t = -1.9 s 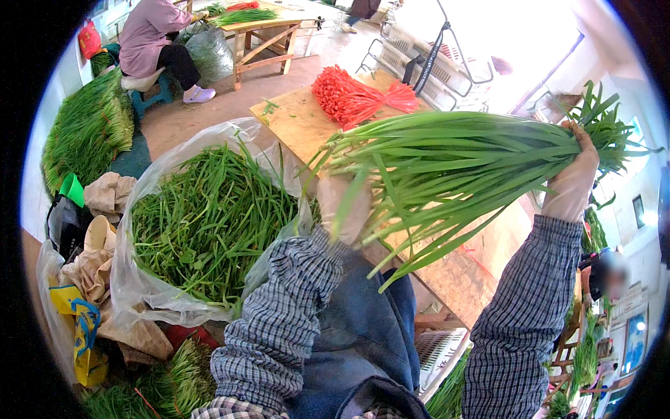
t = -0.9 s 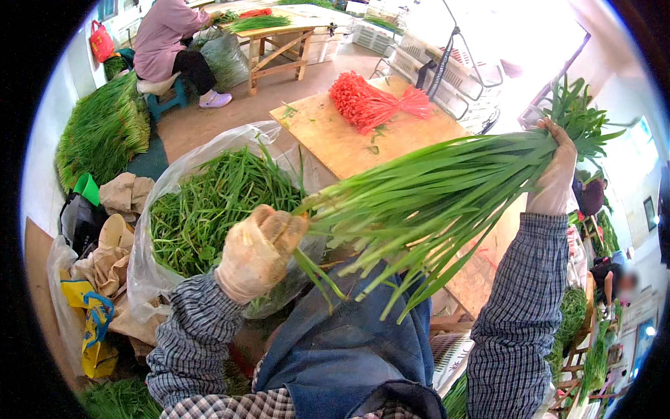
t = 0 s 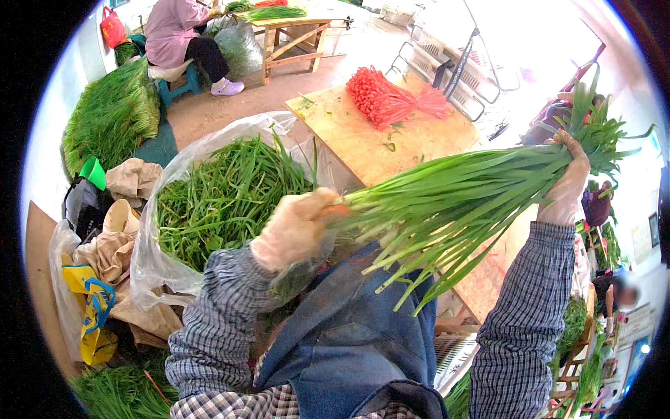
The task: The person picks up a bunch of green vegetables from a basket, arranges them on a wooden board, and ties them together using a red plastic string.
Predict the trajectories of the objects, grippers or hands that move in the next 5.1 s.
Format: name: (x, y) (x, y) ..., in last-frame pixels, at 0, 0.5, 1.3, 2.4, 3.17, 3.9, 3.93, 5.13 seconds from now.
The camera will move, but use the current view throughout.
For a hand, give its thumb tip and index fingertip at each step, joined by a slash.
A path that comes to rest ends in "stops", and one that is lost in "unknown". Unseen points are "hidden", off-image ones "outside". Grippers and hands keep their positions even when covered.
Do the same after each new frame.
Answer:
bunch of green chives: (482, 194) (487, 191) (511, 242) (508, 253) (494, 251) (501, 241) stops
left hand: (343, 208)/(344, 205) (344, 209)/(335, 172) (390, 254)/(384, 245) (272, 232)/(269, 209) (375, 251)/(379, 244) (412, 290)/(443, 258) (413, 289)/(442, 259) (422, 275)/(440, 263)
right hand: (564, 134)/(559, 134) (573, 143)/(565, 140) (608, 202)/(605, 187) (610, 202)/(606, 188) (604, 202)/(598, 185) (599, 202)/(592, 185) (598, 201)/(591, 185) (589, 205)/(582, 185)

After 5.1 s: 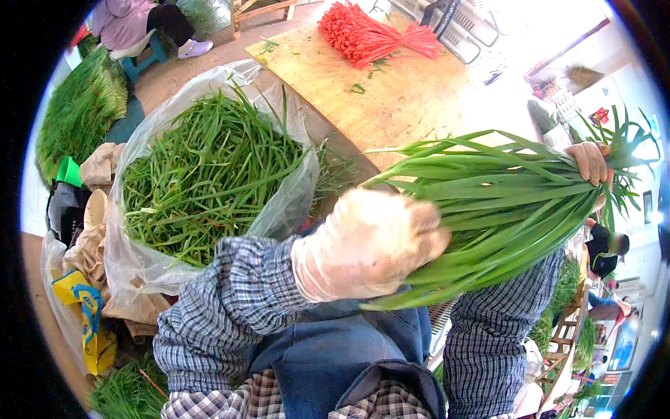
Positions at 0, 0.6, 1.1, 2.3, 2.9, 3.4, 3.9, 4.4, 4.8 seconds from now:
bunch of green chives: (508, 204) (502, 204) (505, 199) (510, 198) (506, 217) (508, 232) (508, 231) (508, 223) (504, 229)
left hand: (421, 252)/(444, 236) (370, 261)/(378, 219) (415, 241)/(410, 236) (395, 251)/(393, 240) (327, 251)/(335, 234) (406, 278)/(403, 220) (425, 224)/(419, 207) (416, 225)/(420, 212) (246, 207)/(248, 197)
right hand: (617, 181)/(611, 155) (608, 185)/(604, 165) (612, 186)/(609, 167) (619, 195)/(618, 172) (622, 218)/(619, 212) (616, 256)/(627, 218) (628, 233)/(623, 230) (629, 230)/(629, 226) (632, 226)/(628, 233)

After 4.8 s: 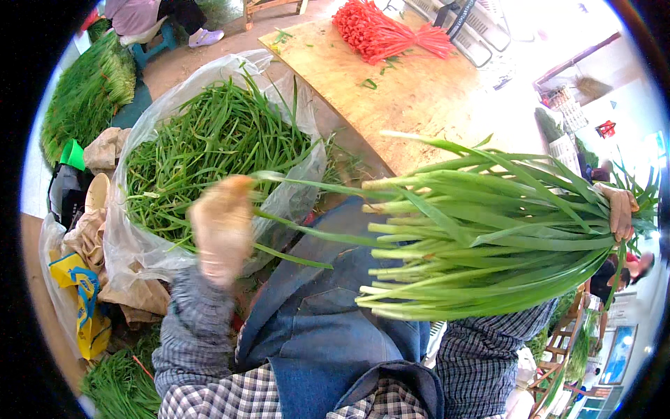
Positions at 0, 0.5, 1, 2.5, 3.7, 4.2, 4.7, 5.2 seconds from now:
bunch of green chives: (502, 230) (505, 233) (497, 234) (506, 217) (430, 155) (412, 152) stops
left hand: (249, 198)/(252, 188) (396, 227)/(395, 204) (342, 219)/(343, 216) (393, 271)/(394, 243) (267, 148)/(272, 141) (344, 237)/(356, 225) (380, 223)/(382, 195) (386, 224)/(395, 217)
right hand: (630, 231)/(626, 237) (627, 223)/(624, 226) (625, 213)/(623, 193) (637, 196)/(631, 198) (512, 104)/(506, 103) (492, 114)/(492, 114) (488, 125)/(489, 121) (490, 123)/(490, 129)

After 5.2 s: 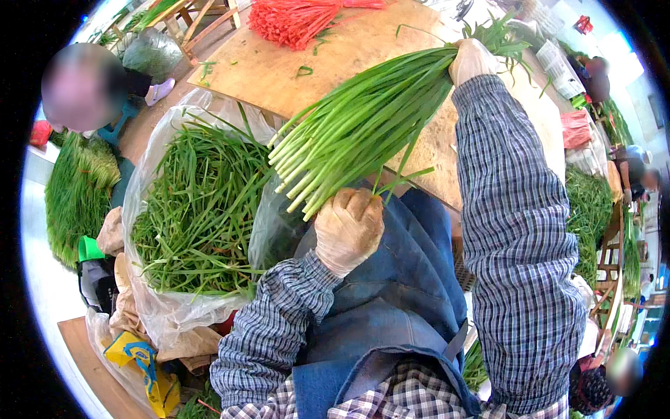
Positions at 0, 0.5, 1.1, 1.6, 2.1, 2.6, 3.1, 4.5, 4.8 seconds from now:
bunch of green chives: (377, 115) (387, 116) (387, 121) (376, 121) (459, 155) (434, 156) (390, 150) (393, 150) (392, 157)
left hand: (373, 208)/(377, 199) (347, 255)/(350, 248) (375, 244)/(357, 217) (200, 301)/(198, 292) (242, 167)/(260, 154) (311, 207)/(369, 192) (349, 194)/(358, 191) (365, 235)/(351, 225) (339, 199)/(335, 200)
right hand: (453, 54)/(455, 60) (442, 57)/(443, 46) (451, 67)/(451, 56) (464, 45)/(452, 44) (554, 40)/(525, 14) (511, 27)/outside (482, 39)/(483, 40) (344, 259)/(343, 249) (345, 260)/(343, 255)

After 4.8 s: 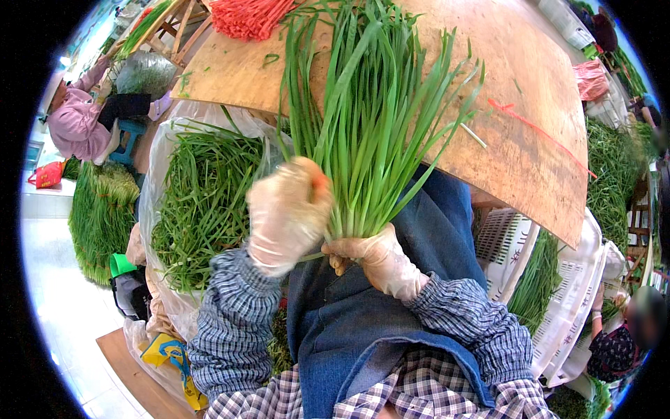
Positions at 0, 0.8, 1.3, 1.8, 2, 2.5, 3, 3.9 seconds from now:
bunch of green chives: (372, 126) (367, 110) (360, 128) (392, 157) (382, 154) (394, 150) (392, 154) (356, 153)
left hand: (315, 181)/(311, 183) (359, 205)/(350, 190) (368, 220)/(341, 182) (314, 94)/(313, 78) (254, 63)/(258, 55) (229, 119)/(239, 119) (406, 277)/(408, 255) (362, 200)/(365, 181)
right hand: (332, 244)/(333, 238) (342, 243)/(335, 219) (342, 283)/(344, 272) (418, 314)/(406, 279) (419, 314)/(407, 283) (424, 310)/(411, 276) (419, 318)/(409, 289) (347, 298)/(331, 271)

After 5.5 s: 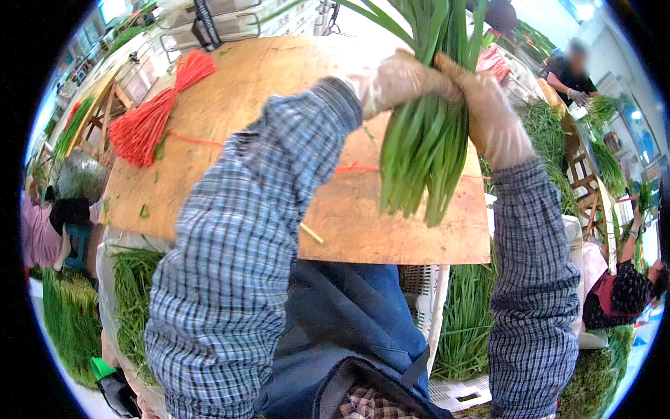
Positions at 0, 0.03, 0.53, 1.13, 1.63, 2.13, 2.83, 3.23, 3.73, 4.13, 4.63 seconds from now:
bunch of green chives: (431, 100) (438, 106) (423, 156) (413, 156) stops
red plastic string: (204, 142) (204, 142) (204, 142) (204, 142) (228, 156) (216, 157) (268, 77) (268, 77) hidden hidden hidden
knotted red plastic string: (366, 169) (366, 169) (366, 169) (366, 169) (366, 169) (366, 169) (410, 174) (415, 175) (441, 162) stops
left hand: (460, 104)/(447, 99) (465, 112)/(453, 106) (444, 155)/(432, 152) (276, 126)/(284, 116) (220, 163)/(222, 155) (210, 166)/(211, 157) (274, 114)/(274, 101) (343, 167)/(349, 159) (363, 245)/(379, 232) (432, 331)/(449, 328) (425, 325)/(438, 322)
right hand: (438, 78)/(427, 68) (446, 82)/(436, 79) (428, 132)/(425, 149) (442, 137)/(451, 130) (465, 140)/(460, 146) (479, 157)/(477, 155) (488, 184)/(489, 171) (472, 193)/(474, 189) (525, 286)/(525, 282) (466, 367)/(470, 367) (469, 373)/(469, 375)

